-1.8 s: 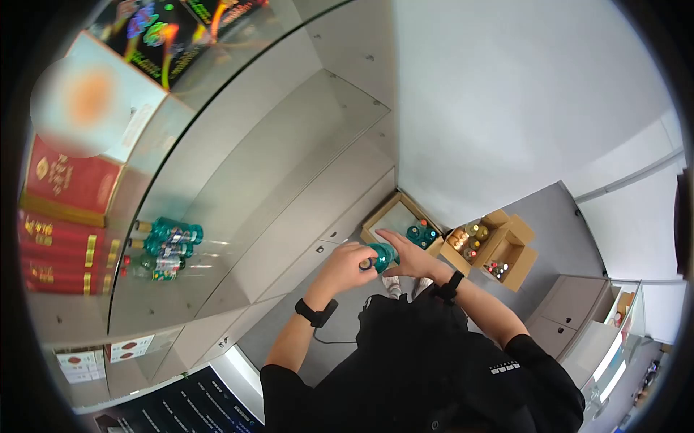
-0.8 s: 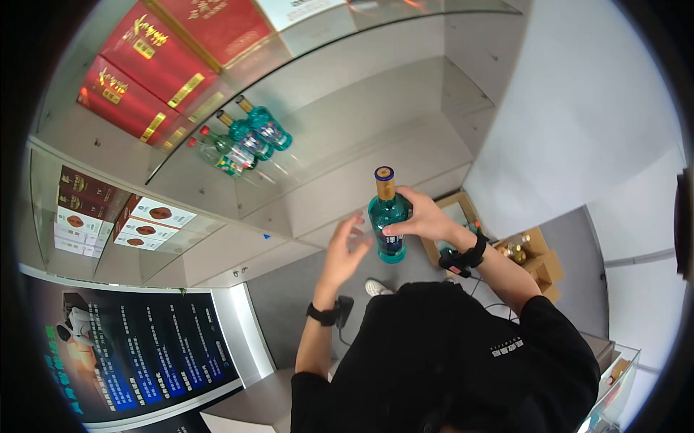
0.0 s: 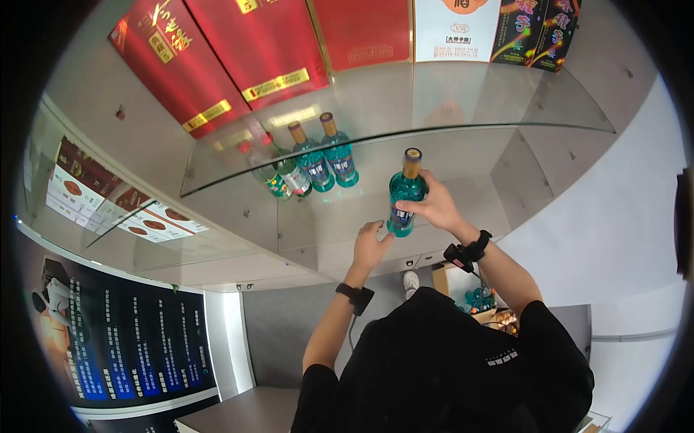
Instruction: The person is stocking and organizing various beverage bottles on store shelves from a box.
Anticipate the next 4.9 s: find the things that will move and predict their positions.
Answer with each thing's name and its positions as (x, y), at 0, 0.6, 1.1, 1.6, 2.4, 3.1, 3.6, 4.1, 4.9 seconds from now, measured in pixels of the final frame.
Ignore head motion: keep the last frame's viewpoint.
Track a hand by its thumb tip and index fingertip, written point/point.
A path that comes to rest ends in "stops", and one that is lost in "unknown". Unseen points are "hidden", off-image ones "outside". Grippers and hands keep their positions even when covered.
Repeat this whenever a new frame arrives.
teal liquor bottle with gold neck: (407, 197) (382, 149) (368, 147) stops
teal liquor bottle with gold neck: (477, 294) (477, 294) (477, 294) (477, 294) (477, 294) (477, 294) (477, 294) (477, 294) (490, 280)
left hand: (393, 235)/(382, 222) (383, 194)/(369, 195) (372, 182)/(358, 189) (375, 192)/(360, 185) (387, 233)/(369, 205) (408, 271)/(401, 254) (464, 312)/(458, 307) (486, 299)/(481, 289) (498, 280)/(499, 274)
right hand: (400, 205)/(415, 172) (375, 155)/(384, 129) (360, 153)/(370, 126) (359, 162)/(380, 134) (388, 226)/(396, 204) (515, 351)/(511, 351) (522, 344)/(520, 344) (503, 363)/(497, 362) (516, 331)/(511, 332)

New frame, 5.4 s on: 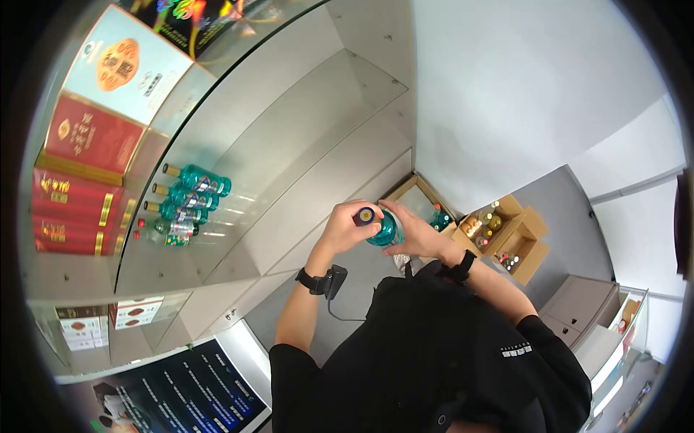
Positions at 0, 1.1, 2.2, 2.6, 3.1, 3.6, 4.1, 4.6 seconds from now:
teal liquor bottle with gold neck: (380, 226) (313, 254) (230, 180) (211, 167) (210, 161) stops
left hand: (377, 227)/(379, 218) (331, 294)/(310, 269) (244, 204)/(230, 194) (243, 188)/(237, 196) (236, 180)/(237, 194) (237, 183)/(238, 195) (242, 199)/(235, 200) (255, 240)/(253, 240)
right hand: (386, 253)/(383, 202) (300, 273)/(298, 234) (205, 198)/(202, 175) (199, 181)/(197, 160) (199, 173)/(195, 152) (197, 175)/(196, 145) (294, 197)/(300, 197) (448, 249)/(443, 251)

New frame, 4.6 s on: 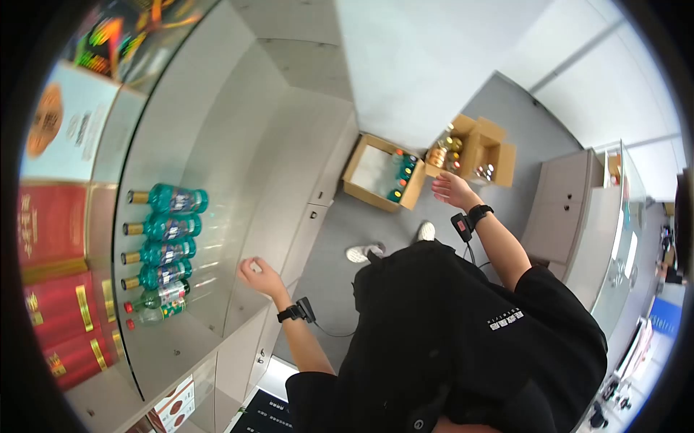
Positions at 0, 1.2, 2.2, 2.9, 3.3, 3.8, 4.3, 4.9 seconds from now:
teal liquor bottle with gold neck: (395, 195) (395, 195) (395, 186) (394, 178) (362, 193) (261, 213) (216, 168) (188, 164)
left hand: (253, 258)/(251, 259) (401, 202)/(391, 198) (400, 190)/(395, 190) (395, 182)/(390, 170) (342, 187)/(329, 175) (288, 242)/(263, 226) (240, 189)/(220, 183) (212, 178)/(195, 185)
right hand: (441, 172)/(437, 177) (445, 191)/(441, 195) (457, 197)/(454, 204) (421, 185)/(381, 158) (378, 207)/(342, 176) (253, 238)/(237, 195) (198, 190)/(189, 153) (173, 178)/(160, 161)

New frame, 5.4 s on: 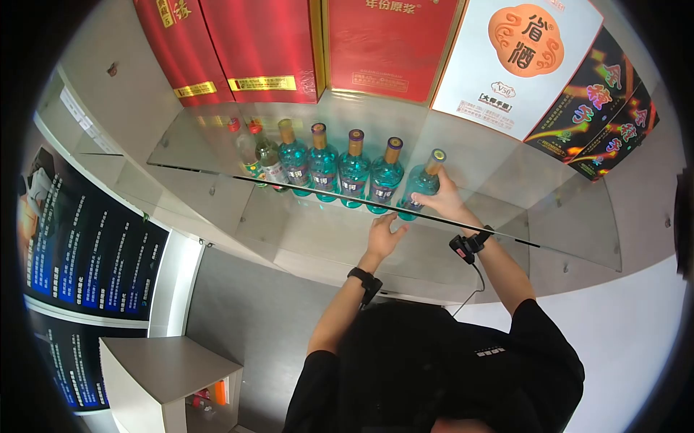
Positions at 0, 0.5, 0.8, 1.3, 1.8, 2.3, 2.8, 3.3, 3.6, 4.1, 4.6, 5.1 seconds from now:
clear bottle with orange cap: (405, 354) (405, 354) (405, 354) (405, 354) (405, 354) (405, 354) (405, 354) (405, 354) (406, 352) (426, 367) (469, 430) (468, 421)
left hand: (406, 228)/(396, 215) (403, 227)/(394, 215) (402, 226)/(395, 215) (399, 236)/(395, 219) (381, 271)/(387, 250) (383, 269)/(388, 249) (390, 368)/(394, 354) (404, 365)/(404, 353) (407, 359)/(407, 355) (420, 373)/(424, 370) outside outside/(439, 406)
right hand: (415, 195)/(426, 168) (411, 194)/(422, 167) (410, 195)/(421, 168) (413, 204)/(442, 169) (441, 358)/(447, 353) outside/(435, 432) outside/(433, 430) (411, 429)/(406, 426) (417, 432)/(411, 430) (437, 418)/(433, 415) outside/(477, 416) outside/(472, 417)

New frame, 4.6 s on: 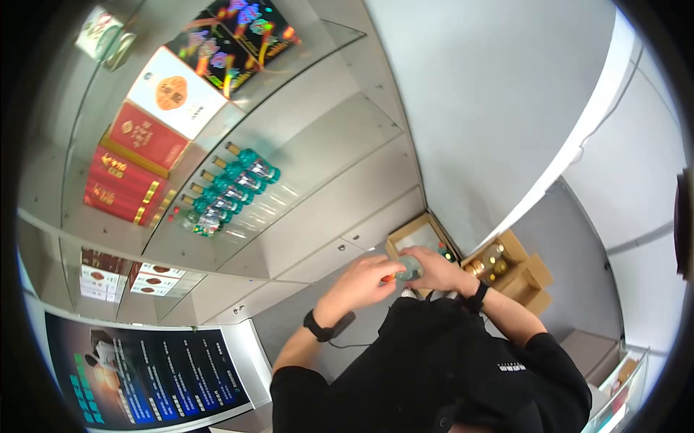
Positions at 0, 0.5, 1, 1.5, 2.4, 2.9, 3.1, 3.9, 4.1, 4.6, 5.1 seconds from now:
clear bottle with orange cap: (404, 270) (384, 259) (293, 281) (272, 265) (262, 151) (261, 149) (261, 148) (266, 149) stops
left hand: (392, 281)/(402, 267) (384, 300)/(360, 267) (298, 322)/(294, 298) (280, 301)/(270, 280) (270, 207)/(271, 207) (264, 206)/(271, 207) (264, 206)/(270, 207) (265, 207)/(271, 207) (267, 208)/(273, 209) (272, 216)/(277, 215) (311, 284)/(313, 286)
right hand: (409, 286)/(401, 251) (370, 277)/(380, 253) (271, 283)/(273, 271) (245, 260)/(256, 259) (247, 150)/(256, 140) (247, 148)/(257, 139) (247, 148)/(258, 140) (260, 153)/(270, 134) (278, 161)/(291, 156) (401, 277)/(398, 276) (448, 312)/(442, 311)

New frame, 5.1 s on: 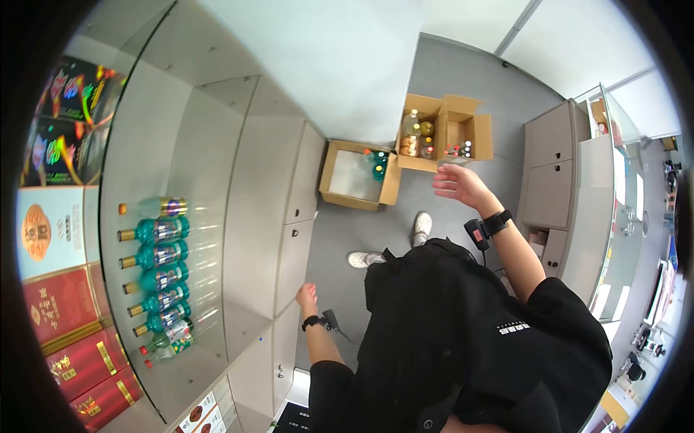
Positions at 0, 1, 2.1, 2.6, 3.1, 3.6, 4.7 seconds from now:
clear bottle with orange cap: (367, 155) (367, 155) (356, 134) (356, 152) (315, 149) (296, 155) (231, 252)
left hand: (307, 282)/(309, 282) (354, 281)/(358, 283) (346, 253)/(345, 252) (376, 181)/(338, 152) (356, 195)/(335, 168) (344, 192)/(319, 163) (266, 283)/(245, 271)
right hand: (447, 166)/(440, 171) (368, 155)/(373, 153) (366, 129)/(368, 123) (345, 122)/(362, 113) (297, 148)/(301, 120) (288, 162)/(279, 121) (222, 284)/(212, 249)

